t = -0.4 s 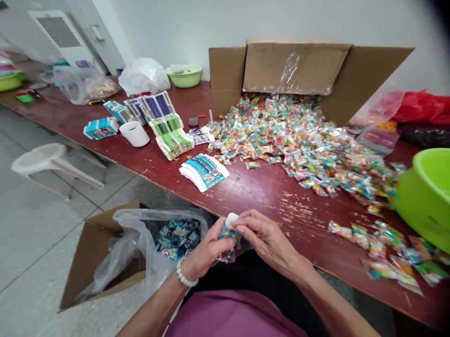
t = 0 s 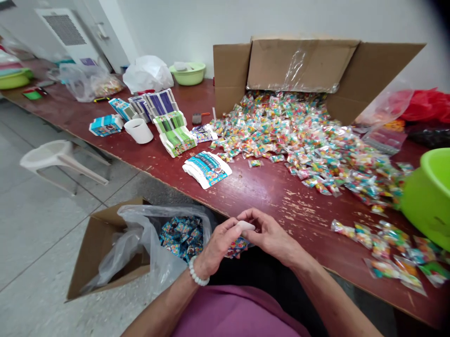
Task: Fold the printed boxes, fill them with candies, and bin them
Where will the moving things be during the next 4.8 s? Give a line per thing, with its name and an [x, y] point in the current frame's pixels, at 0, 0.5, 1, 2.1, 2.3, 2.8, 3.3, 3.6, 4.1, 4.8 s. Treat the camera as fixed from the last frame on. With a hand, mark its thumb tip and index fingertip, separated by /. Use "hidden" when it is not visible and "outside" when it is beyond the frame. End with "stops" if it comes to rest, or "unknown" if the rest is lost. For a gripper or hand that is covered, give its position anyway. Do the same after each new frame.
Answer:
blue printed candy box: [214, 171] [214, 171] [214, 171] [212, 175] [215, 177] [244, 215] [245, 219] [243, 212] [245, 226] [242, 225]
left hand: [242, 225]/[247, 230] [230, 213]/[241, 224] [232, 216]/[246, 218] [209, 189]/[204, 183] [210, 193]/[203, 185] [251, 240]/[255, 239] [258, 225]/[255, 222] [245, 216]/[231, 198] [246, 219]/[242, 210] [238, 206]/[251, 218]
right hand: [240, 231]/[239, 222] [240, 227]/[238, 229] [238, 227]/[240, 233] [222, 175]/[230, 171] [229, 172]/[231, 172] [246, 201]/[242, 196] [245, 209]/[240, 218] [248, 204]/[248, 192] [249, 206]/[250, 207] [245, 207]/[247, 211]

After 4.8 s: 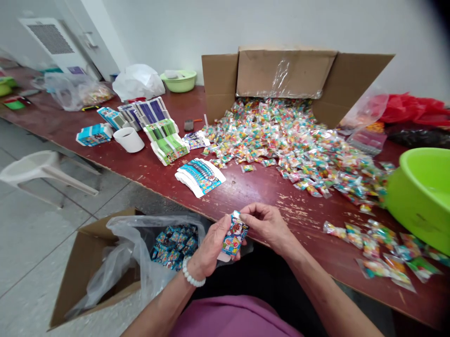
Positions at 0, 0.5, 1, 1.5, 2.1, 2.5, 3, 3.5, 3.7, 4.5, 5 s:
blue printed candy box: [233, 237] [228, 232] [224, 256] [221, 244] [235, 245] [235, 247] [236, 249] [230, 250] [230, 249] [212, 247] hidden
clear candy packet: [248, 168] [248, 168] [248, 167] [250, 204] [236, 226] [240, 231] hidden hidden hidden hidden hidden
left hand: [230, 215]/[244, 226] [234, 215]/[238, 212] [229, 267]/[227, 255] [227, 257]/[229, 243] [229, 220]/[244, 233] [237, 227]/[244, 231] [239, 230]/[244, 228] [232, 220]/[239, 228] [234, 222]/[237, 225] [213, 227]/[220, 223] [195, 212]/[196, 204]
right hand: [238, 215]/[240, 219] [237, 213]/[235, 217] [246, 175]/[242, 173] [255, 191]/[253, 189] [251, 215]/[244, 211] [245, 223]/[241, 220] [243, 233]/[235, 225] [236, 237]/[232, 237] [236, 235]/[233, 235] [224, 231]/[221, 227] [214, 181]/[223, 177]

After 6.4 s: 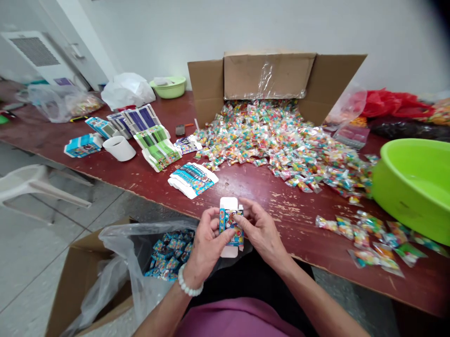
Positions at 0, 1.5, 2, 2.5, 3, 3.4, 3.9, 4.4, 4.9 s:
blue printed candy box: [230, 227] [230, 243] [236, 247] [235, 262] [232, 253] [229, 245] [250, 244] [244, 263] [223, 257]
clear candy packet: hidden hidden hidden hidden hidden [282, 173] [258, 216] hidden hidden
left hand: [238, 228]/[227, 213] [226, 219]/[242, 242] [231, 221]/[240, 220] [236, 264]/[236, 260] unknown
right hand: [235, 216]/[236, 204] [234, 218]/[233, 224] [235, 230]/[231, 233] [314, 169]/[328, 165] [271, 170]/[272, 167] [281, 170]/[279, 170] [264, 204]/[265, 207] [249, 235]/[245, 237] [240, 235]/[239, 235]

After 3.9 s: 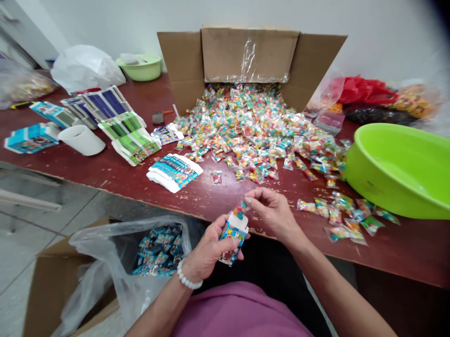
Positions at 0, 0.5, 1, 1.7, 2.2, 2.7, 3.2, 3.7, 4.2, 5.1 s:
blue printed candy box: [233, 239] [227, 257] [217, 250] [204, 249] [204, 249] hidden hidden hidden hidden hidden
blue printed candy box: [183, 173] [183, 173] [183, 173] [183, 173] [183, 173] [183, 173] [181, 179] [193, 238] [204, 232] [207, 234]
left hand: [242, 242]/[241, 227] [230, 230]/[241, 229] [208, 223]/[226, 230] [200, 216]/[213, 217] [204, 217]/[220, 214] [174, 232]/[171, 219] [179, 190]/[170, 179] [203, 245]/[215, 245] [225, 234]/[221, 231] [209, 221]/[210, 215]
right hand: [247, 196]/[248, 198] [233, 228]/[228, 231] [223, 230]/[223, 229] [208, 234]/[208, 235] [208, 236]/[209, 239] [211, 186]/[210, 184] [191, 175]/[197, 171] [202, 205]/[203, 206] [206, 223]/[204, 231] [211, 211]/[215, 210]

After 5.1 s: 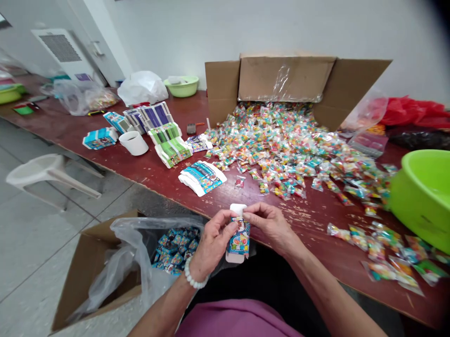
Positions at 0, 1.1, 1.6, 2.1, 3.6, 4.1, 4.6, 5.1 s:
blue printed candy box: [238, 236] [230, 241] [235, 274] [212, 248] [233, 255] [229, 256] hidden hidden
clear packet with red candy: [240, 182] [240, 182] [238, 184] [236, 207] hidden hidden hidden hidden
left hand: [240, 224]/[239, 218] [228, 215]/[242, 217] [238, 265]/[234, 259] [220, 257]/[221, 246] [233, 229]/[240, 230] [231, 230]/[242, 229] [195, 233]/[197, 229] [189, 218]/[188, 210]
right hand: [243, 215]/[245, 215] [238, 226]/[238, 234] [240, 184]/[237, 177] [237, 200]/[237, 198] [235, 240]/[237, 239] [234, 249]/[233, 245] [208, 234]/[211, 201] [218, 181]/[224, 179]

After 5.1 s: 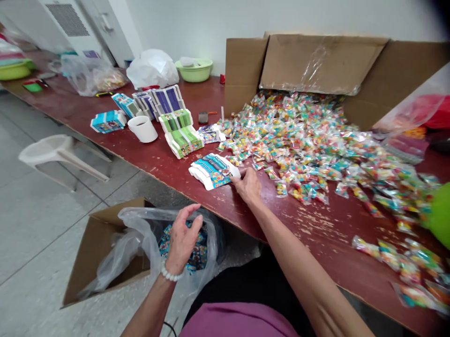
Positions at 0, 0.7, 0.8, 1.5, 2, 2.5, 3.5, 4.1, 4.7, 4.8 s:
blue printed candy box: [221, 172] [247, 247] [247, 245] [250, 231] [258, 250] [253, 253] [239, 286] [247, 251] stops
clear packet with yellow candy: [281, 189] [281, 189] [281, 189] [281, 189] [281, 189] [281, 189] [280, 187] [273, 210] [280, 216] [281, 217]
left hand: [201, 215]/[199, 206] [261, 266]/[266, 252] [265, 263]/[263, 252] [261, 238]/[238, 207] [262, 243]/[247, 221] [247, 224]/[263, 248] [242, 289]/[242, 269] [254, 257]/[251, 237] [258, 252]/[252, 231] [261, 252]/[254, 232]
right hand: [232, 177]/[238, 175] [254, 230]/[249, 211] [252, 242]/[245, 223] [258, 225]/[260, 208] [262, 229]/[259, 219] [258, 232]/[255, 232] [277, 190]/[281, 183] [277, 212]/[277, 210] [296, 213]/[294, 217] [300, 214]/[297, 220]

